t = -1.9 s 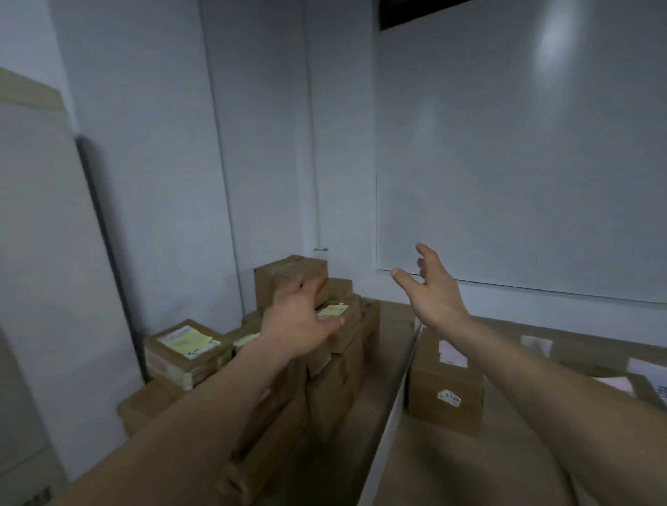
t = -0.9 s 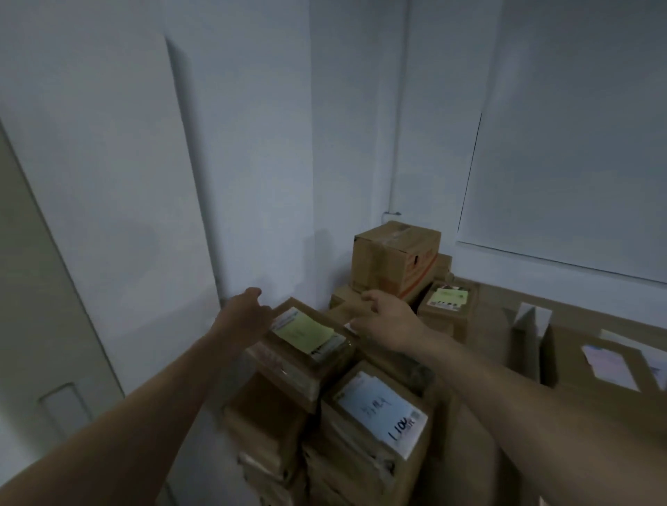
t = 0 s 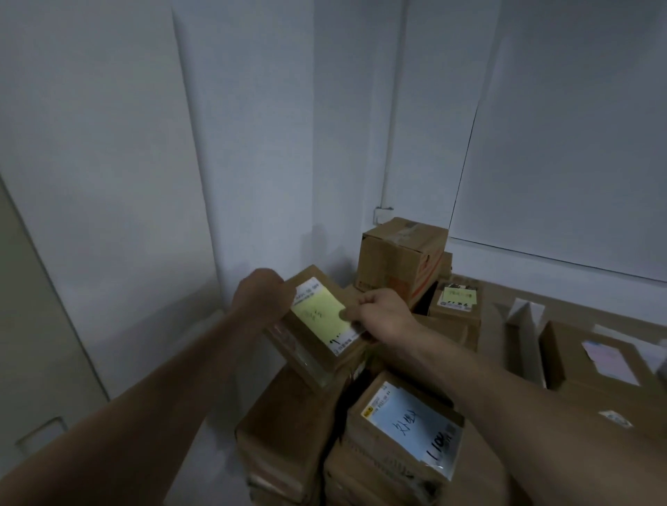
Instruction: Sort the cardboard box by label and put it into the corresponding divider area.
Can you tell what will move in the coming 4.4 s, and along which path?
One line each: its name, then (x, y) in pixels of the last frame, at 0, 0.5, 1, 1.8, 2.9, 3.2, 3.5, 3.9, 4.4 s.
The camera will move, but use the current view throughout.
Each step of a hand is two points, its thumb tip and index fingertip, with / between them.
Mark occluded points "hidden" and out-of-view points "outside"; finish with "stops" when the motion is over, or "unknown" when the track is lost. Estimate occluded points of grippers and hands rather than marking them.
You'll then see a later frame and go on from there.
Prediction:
flat cardboard box with yellow note: (318, 326) (429, 274) outside hidden hidden hidden hidden hidden hidden
left hand: (284, 284)/(284, 295) (397, 248)/(378, 214) outside unknown
right hand: (340, 314)/(345, 321) (443, 279)/(467, 280) outside unknown

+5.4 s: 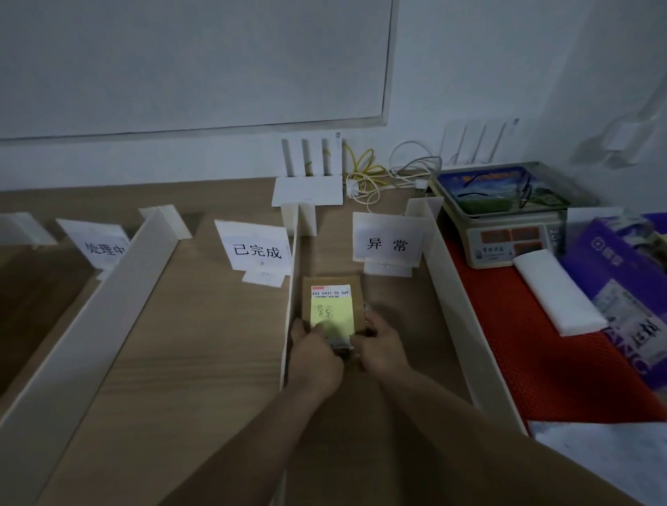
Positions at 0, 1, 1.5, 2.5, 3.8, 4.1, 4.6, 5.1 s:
flat cardboard box with yellow note: (332, 311) (326, 311) (321, 320) stops
left hand: (326, 355)/(322, 323) (333, 352)/(328, 324) (253, 389)/(228, 327) unknown
right hand: (353, 344)/(347, 315) (344, 333)/(346, 317) (318, 315)/(328, 301) unknown

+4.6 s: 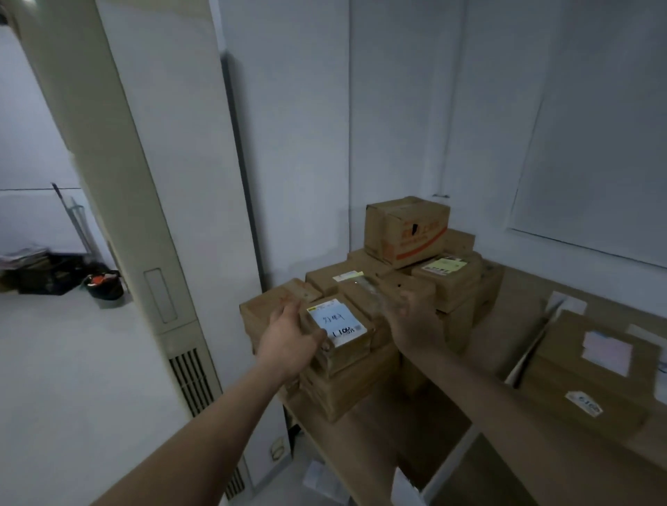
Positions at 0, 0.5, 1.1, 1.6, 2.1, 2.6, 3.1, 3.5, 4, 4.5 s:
small cardboard box with blue note and handwritten number: (337, 331) (341, 333) (330, 335) (337, 308) (416, 310) (645, 406) outside outside outside outside
left hand: (325, 329)/(300, 300) (327, 332)/(319, 314) (310, 331)/(307, 312) (310, 310)/(304, 280) (383, 321)/(384, 276) (641, 450)/(642, 367) outside outside outside outside
right hand: (386, 304)/(394, 296) (359, 321)/(365, 325) (333, 326)/(338, 328) (336, 307)/(342, 305) (420, 325)/(425, 305) outside outside outside outside outside

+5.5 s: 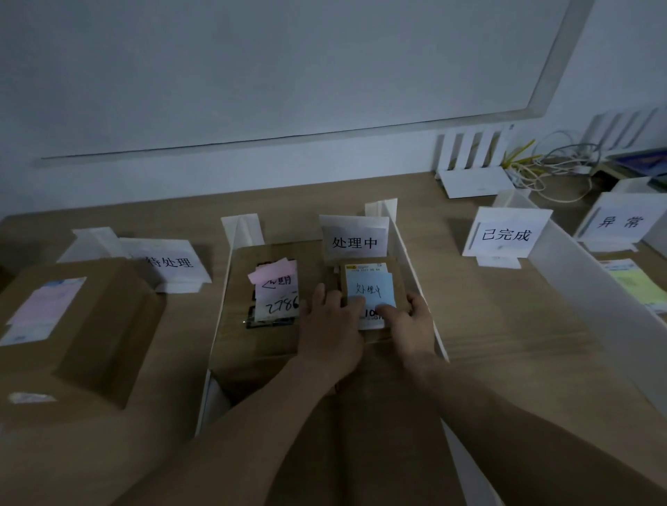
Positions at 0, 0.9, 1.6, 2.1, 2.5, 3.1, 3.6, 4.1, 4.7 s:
small cardboard box with blue note and handwritten number: (370, 297) (362, 299) (353, 297) (351, 310) stops
left hand: (361, 327)/(360, 290) (355, 326)/(353, 297) (363, 334)/(366, 299) (322, 339)/(322, 312) (164, 425)/(169, 346) unknown
right hand: (377, 307)/(394, 292) (372, 309)/(387, 296) (370, 303)/(391, 290) (371, 295)/(390, 282) (228, 325)/(292, 276) unknown

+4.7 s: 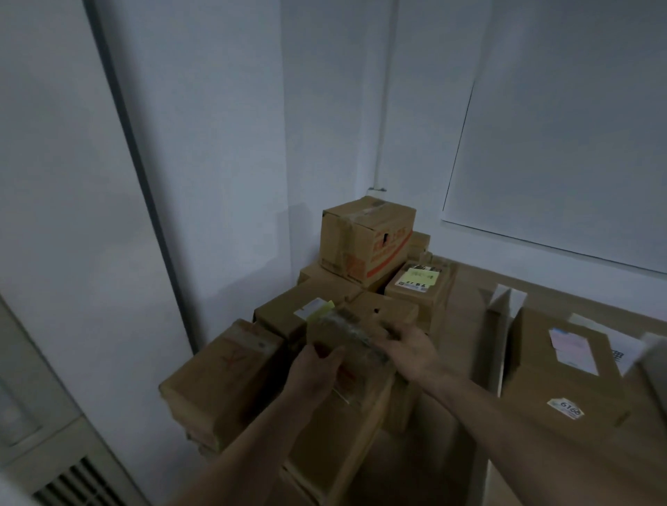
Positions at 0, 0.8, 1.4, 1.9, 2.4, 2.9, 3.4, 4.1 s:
taped cardboard box with blue note and barcode: (350, 353) (342, 342) (335, 368) (336, 363) (375, 364) (505, 411) outside hidden
left hand: (340, 344)/(329, 347) (293, 298)/(318, 313) (301, 340)/(310, 345) (315, 358)/(308, 350) (360, 376)/(329, 327) (489, 428)/(452, 367) outside unknown
right hand: (369, 334)/(374, 332) (386, 286)/(360, 306) (371, 329)/(357, 347) (347, 354)/(356, 339) (400, 373)/(409, 357) (589, 417)/(572, 427) unknown

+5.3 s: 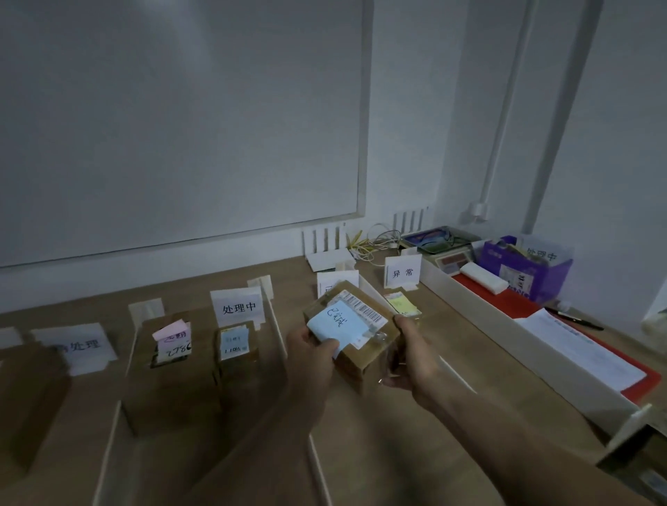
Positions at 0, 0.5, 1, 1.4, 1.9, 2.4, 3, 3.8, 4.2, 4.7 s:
taped cardboard box with blue note and barcode: (353, 332) (341, 319) (325, 314) (307, 321) (291, 325) (292, 322) (292, 314) (293, 327) stops
left hand: (333, 342)/(317, 326) (329, 317)/(326, 314) (317, 314)/(311, 302) (300, 323)/(300, 315) (304, 329)/(284, 320) (307, 327)/(282, 316) (310, 323)/(296, 312) (227, 340)/(220, 338) (86, 437)/outside unknown
right hand: (396, 316)/(381, 330) (374, 301)/(355, 318) (345, 299)/(338, 307) (329, 314)/(321, 320) (311, 322)/(305, 325) (307, 319)/(305, 322) (328, 308)/(329, 311) (309, 286)/(301, 307) (174, 348)/(189, 326) outside

